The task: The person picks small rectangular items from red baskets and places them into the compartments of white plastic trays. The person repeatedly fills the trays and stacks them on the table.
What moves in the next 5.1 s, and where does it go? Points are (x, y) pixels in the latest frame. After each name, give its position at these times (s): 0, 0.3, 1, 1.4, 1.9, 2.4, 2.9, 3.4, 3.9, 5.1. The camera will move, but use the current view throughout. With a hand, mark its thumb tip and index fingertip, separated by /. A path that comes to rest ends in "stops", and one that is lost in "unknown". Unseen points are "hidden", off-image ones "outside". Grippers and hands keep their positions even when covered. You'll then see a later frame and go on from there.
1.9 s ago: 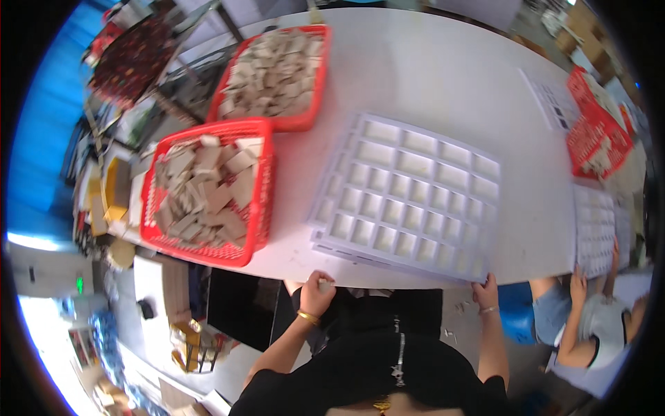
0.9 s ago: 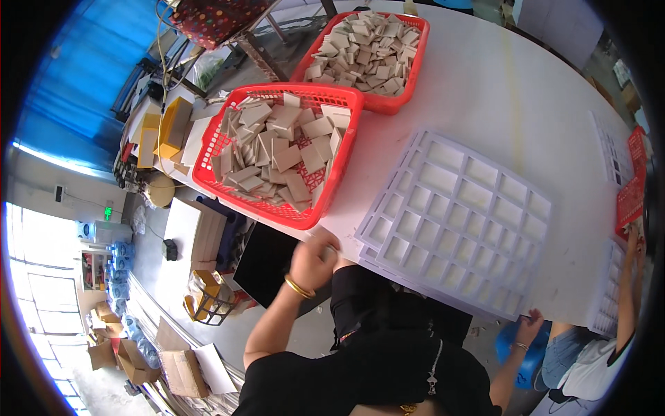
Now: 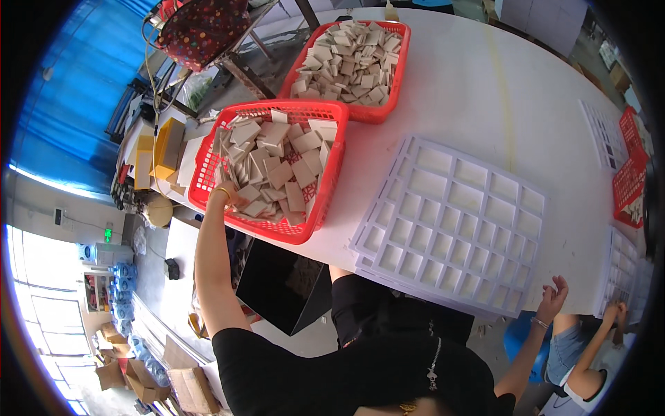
large beige card: hidden hidden (310, 157) (449, 224) (450, 206) (464, 198) (464, 204) (462, 205) (467, 200) (467, 200)
large beige card: hidden hidden (325, 162) (463, 229) (475, 217) (519, 187) (488, 166) (466, 180) (463, 178) (471, 178)
small beige tile: hidden hidden hidden hidden hidden hidden hidden hidden (438, 208) (466, 232)
left hand: (248, 203)/(235, 197) (248, 209)/(239, 206) (303, 176)/(292, 158) (446, 231)/(442, 220) (448, 212)/(448, 203) (452, 190)/(455, 183) (448, 206)/(453, 200) (446, 219)/(446, 217) (445, 181)/(448, 187) (432, 195)/(437, 203)
right hand: (550, 288)/(559, 276) (548, 269)/(557, 256) (507, 254)/(515, 241) (463, 238)/(471, 226) (486, 220)/(491, 209) (526, 200)/(536, 190) (499, 173)/(502, 166) (479, 179)/(478, 177) (472, 196)/(464, 191) (468, 230)/(470, 226)

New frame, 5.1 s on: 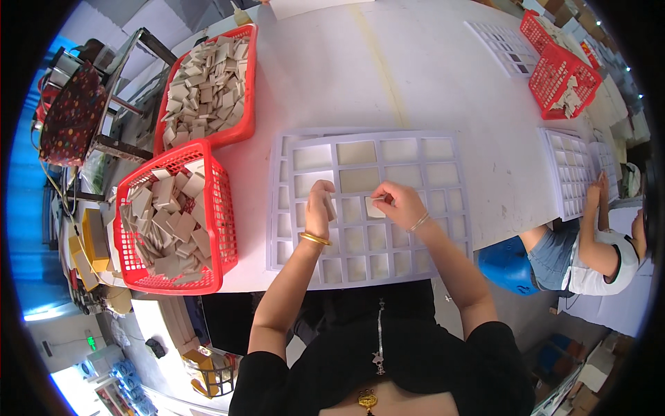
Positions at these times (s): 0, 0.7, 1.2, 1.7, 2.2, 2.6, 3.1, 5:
small beige tile: (375, 207) (354, 197) (355, 210) (356, 212) (356, 213) (356, 213) (353, 212) (351, 208)
bunch of small beige tiles: hidden hidden hidden hidden hidden hidden (214, 111) (373, 207)
left hand: (321, 188)/(330, 192) (347, 199)/(338, 185) (262, 195)/(256, 181) (200, 117)/(199, 112) (244, 134)/(241, 133) (245, 133)/(243, 132) (216, 105)/(219, 103) (342, 250)/(358, 239)
right hand: (376, 203)/(376, 199) (357, 206)/(351, 189) (358, 207)/(357, 201) (370, 225)/(361, 220) (370, 227)/(360, 221) (368, 226)/(361, 220) (364, 223)/(354, 212) (384, 245)/(381, 242)

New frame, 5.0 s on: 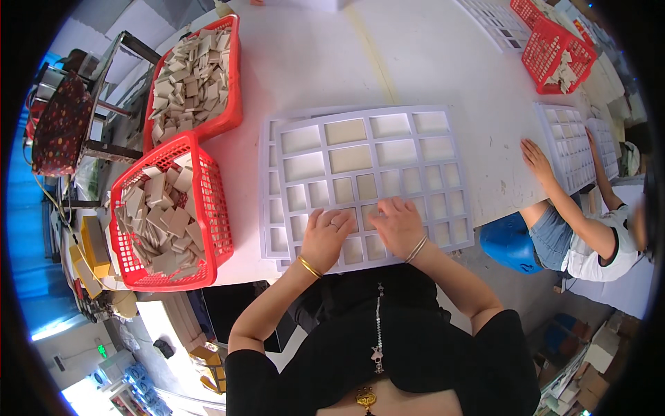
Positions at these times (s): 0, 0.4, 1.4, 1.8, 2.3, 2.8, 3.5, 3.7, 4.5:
white compartment tray: (372, 184) (372, 184) (499, 148) (572, 145) stops
large beige card: hidden hidden hidden hidden hidden (182, 201) (314, 147) (333, 150) (334, 151)
large beige card: hidden hidden hidden hidden hidden (213, 201) (385, 144) (397, 142) (334, 126)
left hand: (338, 233)/(353, 220) (297, 221)/(284, 202) (380, 218)/(365, 182) (176, 216)/(166, 211) (204, 228)/(194, 224) (198, 210)/(172, 197) (312, 148)/(309, 139) (331, 147)/(332, 137) (327, 173)/(334, 164)
right hand: (380, 225)/(377, 222) (435, 197)/(450, 174) (543, 161)/(561, 153) (491, 145)/(503, 127) (479, 155)/(488, 135) (341, 207)/(337, 174) (403, 145)/(407, 133) (414, 143)/(418, 129) (348, 121)/(344, 113)

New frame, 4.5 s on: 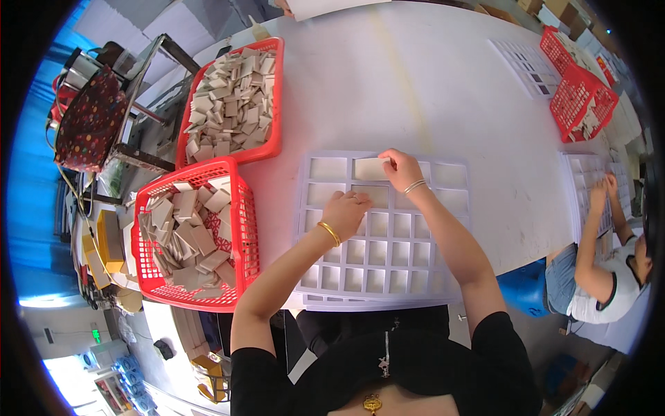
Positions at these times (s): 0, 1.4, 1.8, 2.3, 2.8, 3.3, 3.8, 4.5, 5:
bunch of small beige tiles: hidden hidden (241, 111) (321, 174) (313, 232) (323, 251) (334, 250) (349, 246) (356, 255)
small beige tile: hidden hidden hidden hidden (368, 216) (359, 226) stops
left hand: (360, 215)/(369, 207) (270, 139)/(265, 128) (250, 113)/(243, 111) (335, 178)/(340, 168) (327, 235)/(328, 228) (334, 253)/(329, 237) (323, 236)/(348, 245) (353, 249)/(349, 240) (353, 247)/(350, 238)
right hand: (385, 166)/(382, 158) (375, 193)/(372, 188) (373, 188)/(373, 183) (344, 187)/(343, 169) (369, 222)/(366, 211) (363, 218)/(357, 212) (344, 257)/(331, 240) (394, 223)/(393, 214) (382, 223)/(380, 217)

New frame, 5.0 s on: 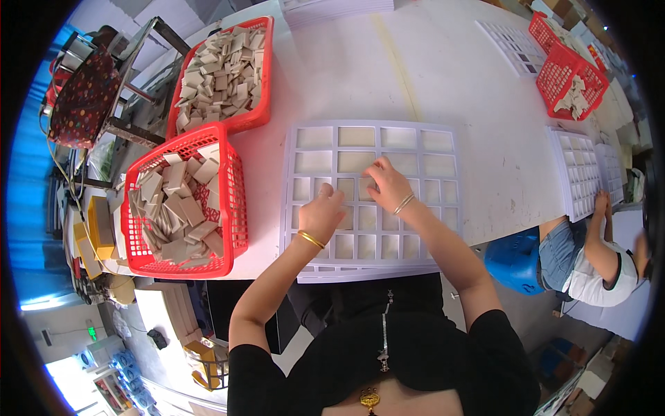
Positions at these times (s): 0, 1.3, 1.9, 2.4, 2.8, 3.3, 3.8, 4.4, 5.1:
white compartment tray: (372, 191) (372, 191) (372, 191) (375, 194) (484, 171) (581, 173) stops
left hand: (342, 211)/(339, 201) (313, 202)/(300, 187) (293, 228)/(286, 214) (290, 222)/(278, 207) (418, 233)/(415, 196) (214, 187)/(205, 177) (240, 227)/(233, 207) (223, 230)/(222, 219) (164, 226)/(165, 215)
right hand: (371, 186)/(368, 180) (375, 206)/(377, 200) (385, 219)/(380, 205) (459, 206)/(464, 200) (561, 188)/(576, 186) (498, 173)/(509, 158) (472, 173)/(477, 155) (448, 172)/(449, 157) (342, 199)/(338, 166)

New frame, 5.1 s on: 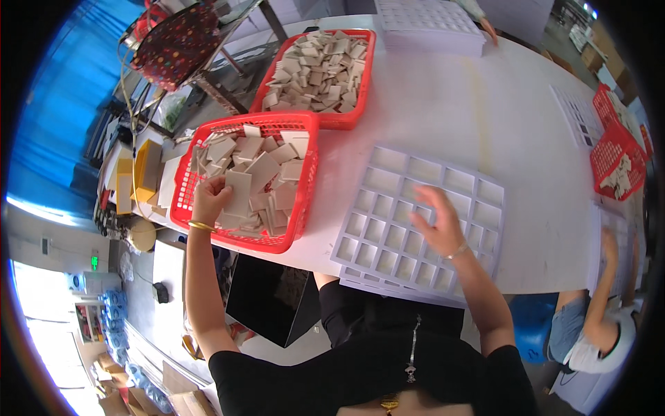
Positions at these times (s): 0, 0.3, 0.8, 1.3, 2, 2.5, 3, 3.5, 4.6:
large beige card: (236, 193) (357, 197) (418, 189) stops
large beige card: hidden (395, 195) (501, 187) (461, 171) (420, 170) (418, 172) (419, 172) stops
bunch of small beige tiles: hidden hidden hidden hidden hidden hidden hidden (269, 90) (377, 210)
left hand: (229, 189)/(233, 180) (347, 189)/(353, 179) (418, 184)/(420, 181) (393, 188)/(400, 185) (395, 199)/(405, 200) (280, 90)/(269, 82) (284, 104)/(278, 89) (269, 91)/(266, 83) (375, 206)/(372, 189)
right hand: (412, 216)/(418, 186) (396, 193)/(403, 160) (509, 197)/(511, 191) (472, 174)/(475, 169) (425, 174)/(425, 173) (425, 187)/(423, 179) (427, 189)/(424, 179) (425, 188)/(423, 180) (414, 199)/(416, 196)

